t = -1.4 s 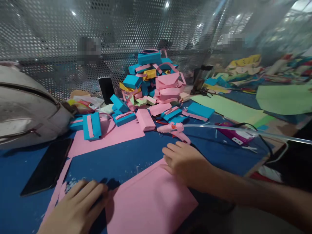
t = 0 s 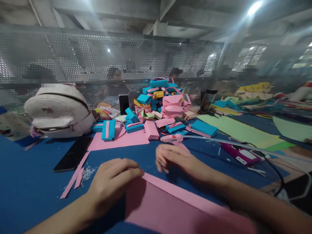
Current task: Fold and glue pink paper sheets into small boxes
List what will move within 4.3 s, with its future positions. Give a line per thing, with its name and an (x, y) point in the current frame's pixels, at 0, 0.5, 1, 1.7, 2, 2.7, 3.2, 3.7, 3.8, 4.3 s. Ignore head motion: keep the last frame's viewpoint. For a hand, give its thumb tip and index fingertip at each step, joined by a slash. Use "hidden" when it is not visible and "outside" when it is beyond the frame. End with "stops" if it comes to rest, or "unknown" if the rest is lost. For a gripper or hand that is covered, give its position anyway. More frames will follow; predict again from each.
pink paper sheet with a folded edge: (178, 209) (154, 203) (155, 202) (154, 206) (154, 207) (148, 206) stops
left hand: (135, 173)/(142, 172) (127, 162)/(130, 157) (131, 165)/(130, 171) (131, 168)/(128, 176) (130, 167)/(128, 174) (131, 167)/(128, 173) (131, 169)/(127, 174) stops
right hand: (158, 153)/(161, 167) (133, 160)/(134, 161) (131, 170)/(133, 173) (129, 172)/(133, 175) (130, 170)/(133, 174) (130, 170)/(134, 172) (130, 173)/(133, 173) (132, 176)/(137, 173) stops

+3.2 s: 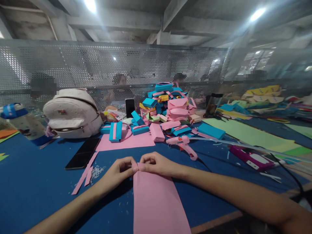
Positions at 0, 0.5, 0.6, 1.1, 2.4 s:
left hand: (139, 167)/(135, 172) (139, 169)/(133, 174) (140, 169)/(133, 175) (139, 168)/(135, 174) (139, 179)/(134, 181)

